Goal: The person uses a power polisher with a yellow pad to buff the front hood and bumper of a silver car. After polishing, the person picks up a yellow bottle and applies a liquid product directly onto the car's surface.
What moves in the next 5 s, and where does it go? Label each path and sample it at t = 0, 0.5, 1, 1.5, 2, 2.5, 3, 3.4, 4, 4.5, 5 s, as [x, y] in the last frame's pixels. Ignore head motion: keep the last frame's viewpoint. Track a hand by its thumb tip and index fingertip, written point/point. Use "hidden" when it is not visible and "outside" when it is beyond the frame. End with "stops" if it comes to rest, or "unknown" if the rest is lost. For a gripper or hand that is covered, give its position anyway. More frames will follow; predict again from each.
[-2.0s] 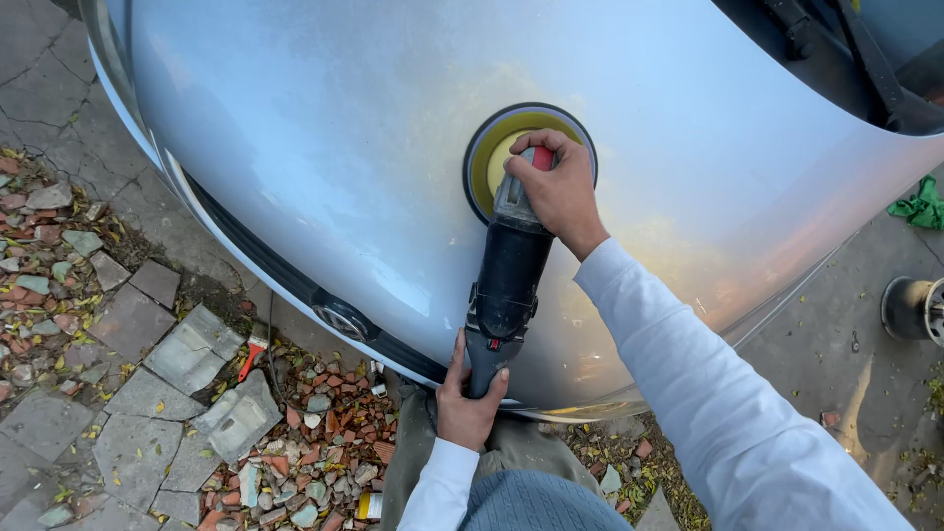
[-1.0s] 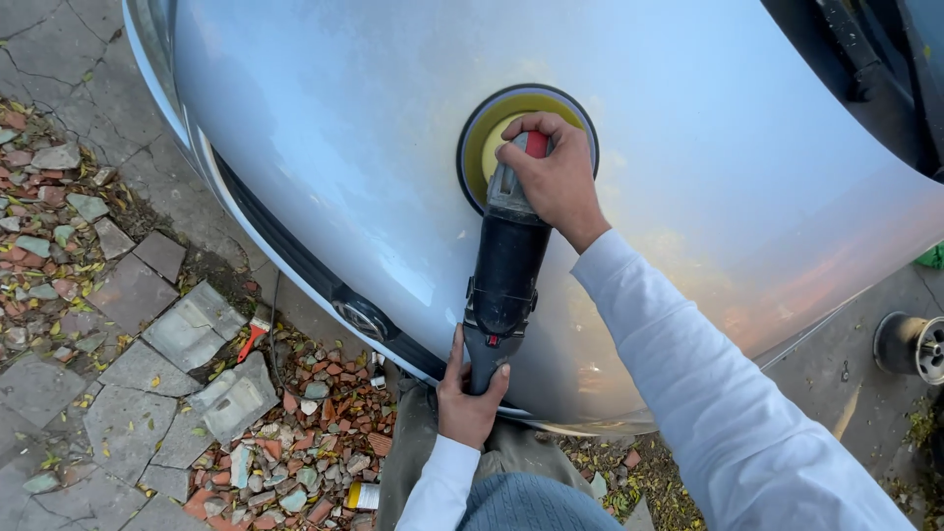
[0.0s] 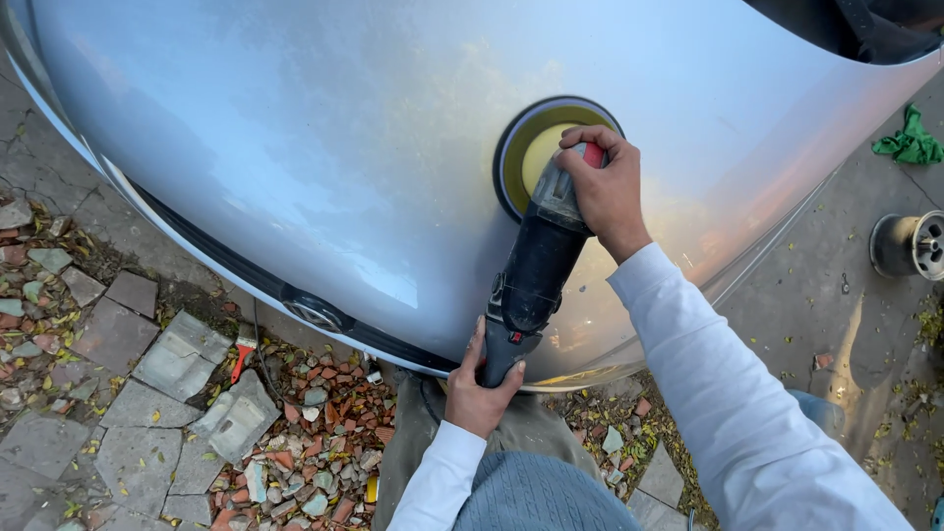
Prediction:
power polisher with yellow pad: [550, 236] [534, 224] [537, 225] [581, 235] [478, 226] [378, 214] [374, 213] [439, 205] [517, 218] [514, 227] [502, 209]
left hand: [521, 370]/[482, 319] [514, 363]/[472, 313] [519, 355]/[472, 307] [545, 362]/[505, 307] [478, 366]/[429, 320] [415, 354]/[357, 315] [416, 354]/[357, 317] [455, 347]/[401, 302] [498, 346]/[453, 295] [489, 361]/[447, 307] [483, 347]/[438, 292]
right hand: [562, 158]/[561, 151] [539, 143]/[538, 137] [537, 147]/[543, 137] [596, 158]/[601, 150] [463, 143]/[465, 134] [330, 128]/[333, 120] [322, 130]/[323, 120] [409, 118]/[412, 109] [522, 140]/[524, 128] [521, 149]/[518, 143] [506, 121]/[504, 115]

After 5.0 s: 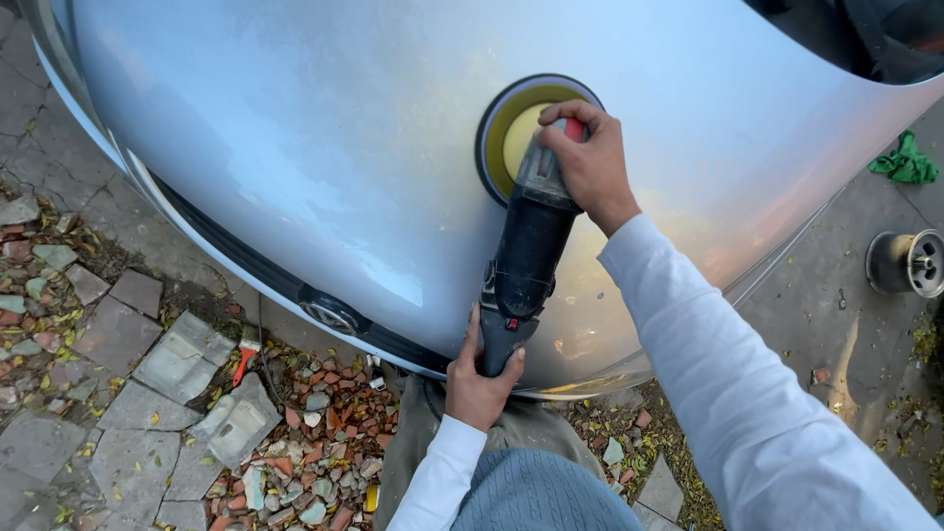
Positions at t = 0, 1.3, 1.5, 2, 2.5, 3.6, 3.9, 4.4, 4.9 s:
power polisher with yellow pad: [538, 221] [632, 201] [593, 164] [664, 194] [769, 248] [584, 224] [575, 238] [722, 264] [722, 300]
left hand: [520, 358]/[475, 304] [574, 340]/[542, 290] [547, 317]/[507, 270] [611, 335]/[577, 283] [698, 354]/[680, 307] [546, 365]/[501, 318] [544, 378]/[494, 332] [659, 382]/[637, 327] [647, 393]/[636, 342]
right hand: [543, 135]/[540, 130] [663, 113]/[659, 111] [612, 66]/[608, 68] [702, 97]/[693, 99] [804, 192]/[801, 186] [621, 129]/[613, 130] [615, 147]/[606, 142] [767, 198]/[762, 192] [769, 252]/[767, 245]

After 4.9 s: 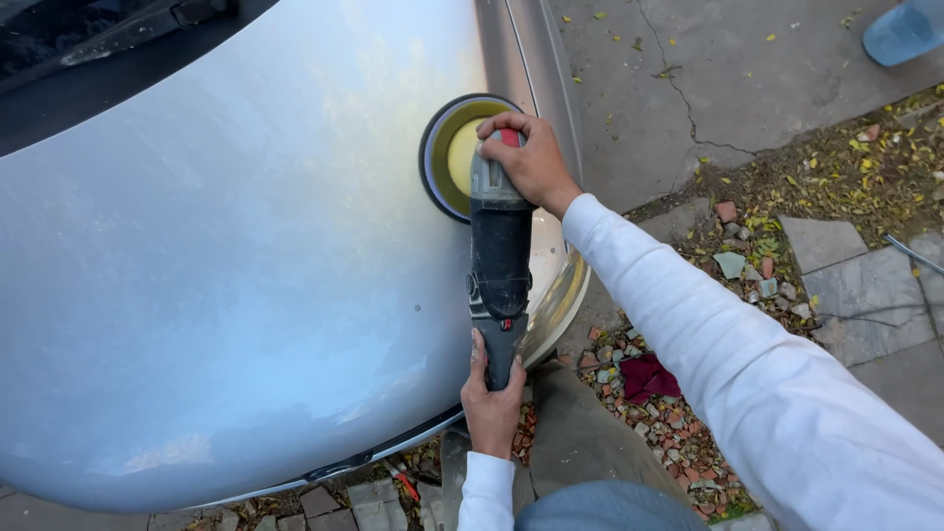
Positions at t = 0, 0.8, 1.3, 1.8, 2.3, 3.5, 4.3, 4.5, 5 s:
power polisher with yellow pad: [500, 229] [499, 325] [422, 405] [476, 379] [517, 290] [461, 414] [487, 455] [496, 432] [487, 367]
left hand: [517, 364]/[476, 330] [494, 448]/[461, 412] [452, 509]/[411, 483] [481, 496]/[442, 463] [518, 423]/[476, 387] outside/[392, 491] outside outside/[415, 521] [461, 523]/[422, 465]
right hand: [484, 149]/[481, 140] [499, 266]/[497, 257] [388, 373]/[380, 371] [482, 389]/[450, 371] [533, 276]/[499, 254] [482, 418]/[465, 375] [510, 470]/[497, 424] [521, 443]/[503, 396] [502, 356]/[472, 320]

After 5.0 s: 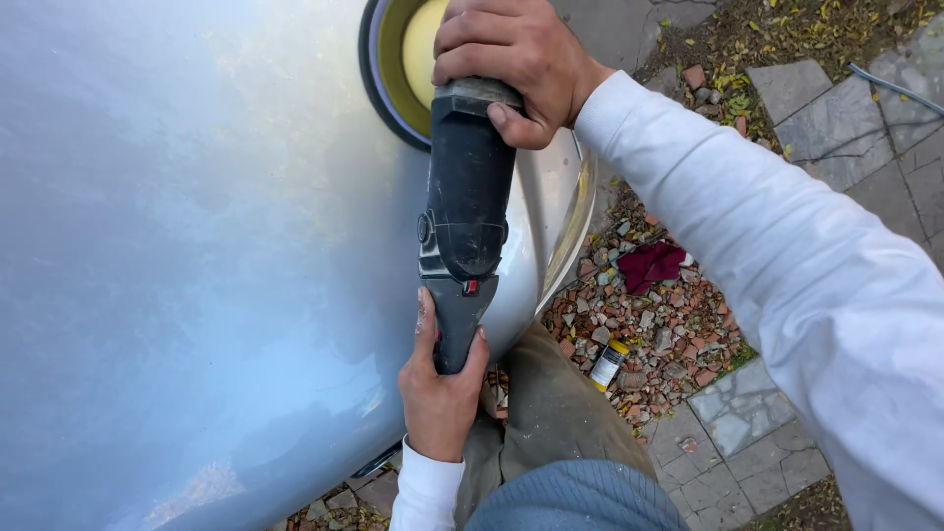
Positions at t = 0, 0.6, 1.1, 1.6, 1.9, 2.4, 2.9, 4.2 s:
power polisher with yellow pad: [472, 148] [538, 219] [544, 263] [552, 199] [520, 135] [489, 105] [549, 259] [454, 351]
left hand: [480, 341]/[424, 288] [499, 380]/[470, 328] [482, 406]/[473, 357] [508, 363]/[479, 313] [497, 321]/[448, 271] [488, 298]/[431, 243] [501, 411]/[476, 359] [470, 472]/[423, 442]
right hand: [484, 115]/[439, 78] [571, 207]/[539, 173] [576, 260]/[557, 228] [587, 185]/[553, 152] [548, 103]/[509, 80] [504, 63]/[467, 38] [585, 253]/[556, 217] [470, 368]/[426, 343]

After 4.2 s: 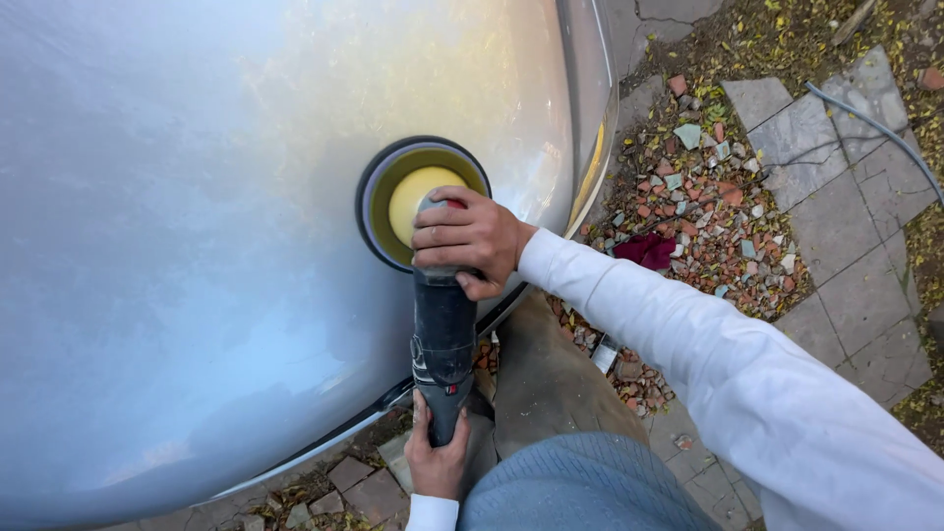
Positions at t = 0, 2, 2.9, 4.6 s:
power polisher with yellow pad: [443, 288] [652, 144] [680, 266] [663, 101]
left hand: [463, 416]/[417, 389] [617, 303]/[584, 248] [608, 394]/[611, 348] [628, 245]/[602, 197]
right hand: [456, 278]/[417, 260] [690, 106]/[651, 80] [733, 262]/[714, 236] unknown

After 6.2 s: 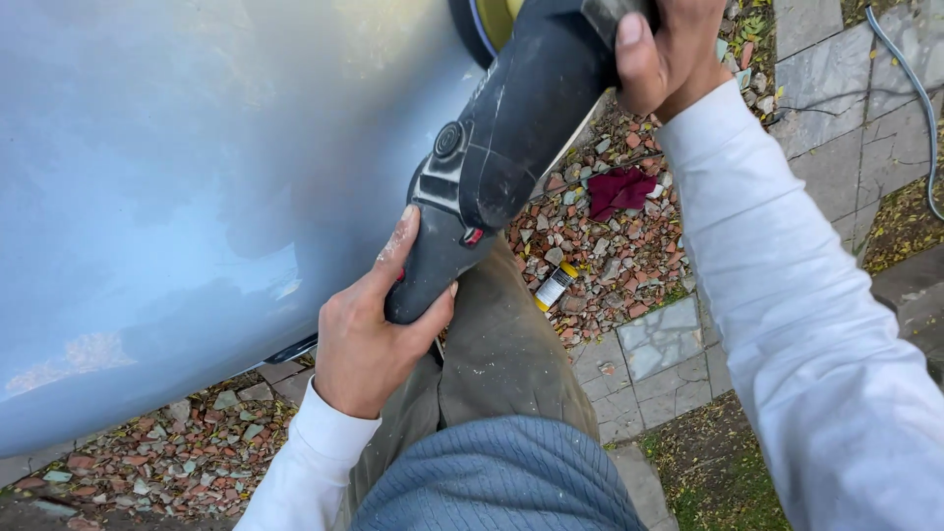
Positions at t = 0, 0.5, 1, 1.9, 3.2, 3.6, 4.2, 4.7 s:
power polisher with yellow pad: [538, 89] [495, 74] [561, 126] [569, 234] [585, 73] [485, 185] [291, 308] [434, 235]
left hand: [443, 298]/[409, 212] [444, 266]/[388, 168] [458, 318]/[435, 240] [445, 360]/[454, 308] [498, 285]/[457, 201] [434, 346]/[388, 290] [368, 409]/[308, 381] [431, 371]/[380, 330]

